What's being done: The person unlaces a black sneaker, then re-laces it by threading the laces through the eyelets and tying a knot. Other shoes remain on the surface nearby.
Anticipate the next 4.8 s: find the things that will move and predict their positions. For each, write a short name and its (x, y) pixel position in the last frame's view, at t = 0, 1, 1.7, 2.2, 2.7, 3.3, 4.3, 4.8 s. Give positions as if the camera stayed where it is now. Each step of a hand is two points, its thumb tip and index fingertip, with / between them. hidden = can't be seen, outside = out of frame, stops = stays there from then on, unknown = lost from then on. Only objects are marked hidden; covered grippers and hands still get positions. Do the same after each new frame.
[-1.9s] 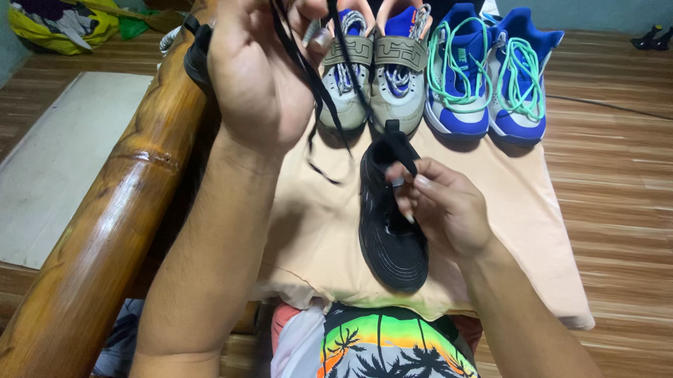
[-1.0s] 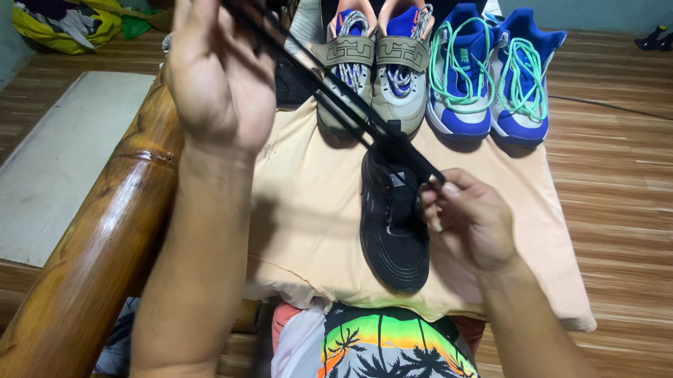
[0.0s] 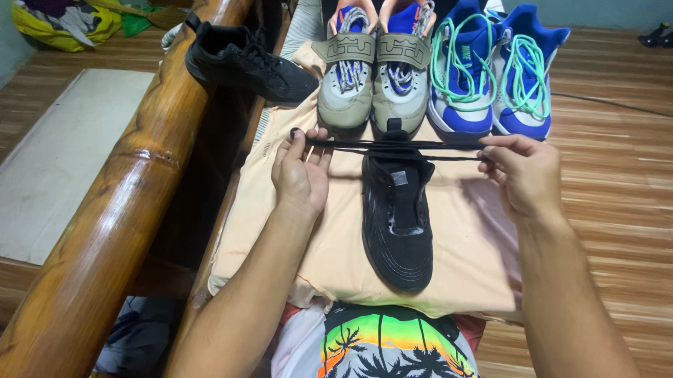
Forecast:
black shoelace: (394, 148) (431, 157) (418, 216) (411, 216) (280, 151) stops
black sneaker: (397, 215) (397, 215) (395, 221) (404, 215) (403, 212) (397, 214) (276, 155) (281, 158)
left hand: (298, 132)/(299, 134) (435, 136)/(419, 111) (397, 157)/(405, 152) (411, 144)/(409, 141) (370, 167)/(361, 146) (389, 207)/(357, 176) (247, 126)/(273, 125) (227, 104)/(214, 98)
right hand: (489, 149)/(485, 143) (453, 132)/(447, 117) (430, 184)/(416, 180) (418, 171)/(406, 168) (426, 156)/(414, 131) (428, 223)/(415, 201) (294, 162)/(302, 137) (321, 170)/(319, 141)

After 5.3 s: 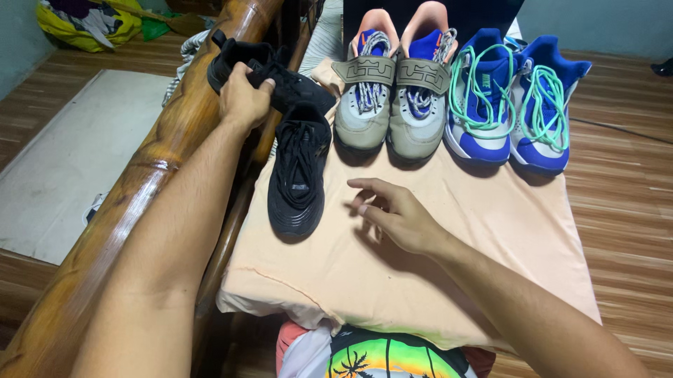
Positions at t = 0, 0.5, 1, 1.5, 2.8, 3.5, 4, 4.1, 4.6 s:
black sneaker: (299, 173) (299, 173) (299, 173) (299, 173) (267, 183) stops
black sneaker: (276, 80) (281, 32) (431, 232) (440, 237) (442, 214) (442, 214) (451, 237) stops
black shoelace: (282, 76) (282, 76) (282, 76) (282, 76) (282, 76) (384, 161) (459, 223) (460, 219) (450, 210)
left hand: (272, 81)/(251, 72) outside/(218, 4) (416, 210)/(411, 189) (425, 233)/(418, 174) (244, 165)/(246, 151) (300, 183)/(288, 156) (459, 228)/(437, 216) (455, 221)/(440, 209) (458, 187)/(453, 176)
right hand: (361, 209)/(353, 185) (406, 170)/(393, 153) (476, 188)/(452, 165) (476, 201)/(462, 191) (259, 220)/(267, 183) (428, 204)/(423, 173) (481, 229)/(481, 220) (477, 222)/(482, 212) (471, 178)/(471, 166)

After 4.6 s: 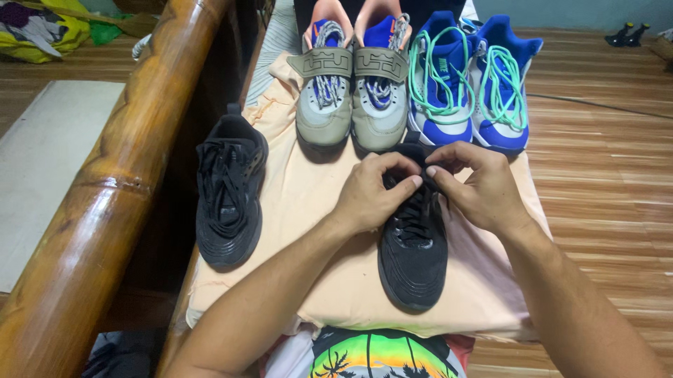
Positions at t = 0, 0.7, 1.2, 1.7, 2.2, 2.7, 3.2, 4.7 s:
black sneaker: (413, 229) (412, 234) (408, 233) (406, 232) (405, 234) (407, 233) (396, 245) (393, 245)
black shoelace: (416, 205) (414, 205) (413, 204) (405, 211) (410, 206) (410, 207) (403, 218) (404, 211)
left hand: (419, 182)/(414, 172) (415, 180)/(408, 171) (412, 182)/(410, 172) (413, 181)/(411, 166) (415, 190)/(413, 172) (417, 185)/(405, 181) (401, 201)/(399, 195) (405, 194)/(399, 193)
right hand: (430, 172)/(429, 160) (425, 182)/(427, 169) (435, 178)/(438, 171) (446, 183)/(447, 173) (432, 182)/(429, 173) (437, 181)/(438, 172) (411, 195)/(412, 182) (417, 197)/(413, 155)

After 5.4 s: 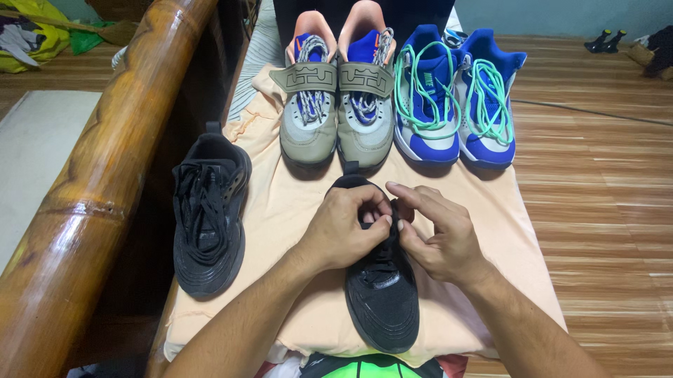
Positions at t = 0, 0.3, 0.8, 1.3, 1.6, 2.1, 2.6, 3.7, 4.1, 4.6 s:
black shoelace: (387, 236) (387, 236) (385, 244) (385, 245) (385, 245) (385, 252) (383, 254) (385, 245) stops
right hand: (401, 224)/(391, 183) (401, 227)/(388, 190) (399, 223)/(395, 207) (402, 223)/(399, 214) (395, 220)/(393, 208) (387, 225)/(384, 201) (389, 225)/(384, 198) (396, 226)/(386, 208) (393, 229)/(395, 217) (393, 227)/(400, 219)

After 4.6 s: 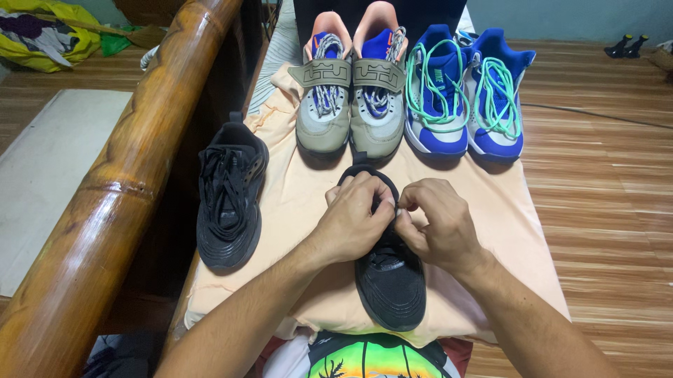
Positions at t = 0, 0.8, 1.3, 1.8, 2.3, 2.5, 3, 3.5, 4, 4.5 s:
black shoelace: (391, 231) (394, 227) (391, 226) (393, 221) (385, 211) (387, 211) (387, 209) (392, 215) (395, 208) (393, 208)
left hand: (391, 204)/(385, 203) (389, 203)/(382, 202) (386, 203)/(381, 202) (394, 206)/(388, 199) (379, 188)/(380, 186) (378, 186)/(379, 184) (382, 199)/(381, 178) (391, 212)/(388, 187) (391, 207)/(389, 185) (388, 203)/(387, 184)
right hand: (403, 212)/(409, 204) (408, 209)/(410, 198) (399, 206)/(403, 200) (410, 207)/(408, 194) (401, 219)/(396, 190) (400, 215)/(393, 186) (437, 192)/(431, 163) (400, 205)/(397, 178) (441, 181)/(445, 159) (452, 173)/(454, 150)

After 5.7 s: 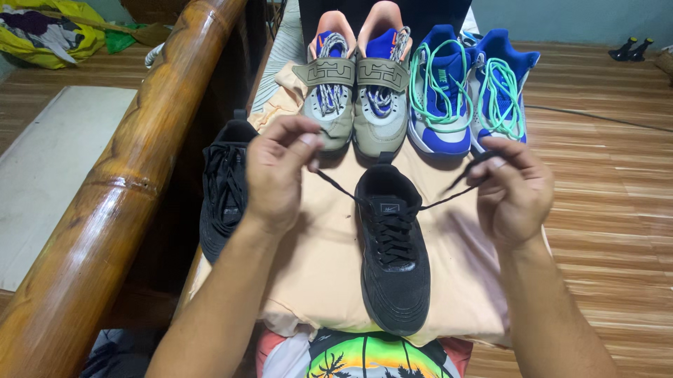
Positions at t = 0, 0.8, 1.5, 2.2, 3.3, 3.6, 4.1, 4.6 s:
left hand: (313, 139)/(316, 129) (368, 208)/(379, 197) (343, 203)/(363, 199) (351, 200)/(364, 199) (356, 200)/(366, 195) stops
right hand: (496, 164)/(488, 145) (423, 204)/(415, 187) (429, 191)/(428, 193) (395, 204)/(395, 201) (395, 204)/(396, 199) (417, 189)/(418, 183) (383, 212)/(378, 201) (409, 191)/(408, 185)

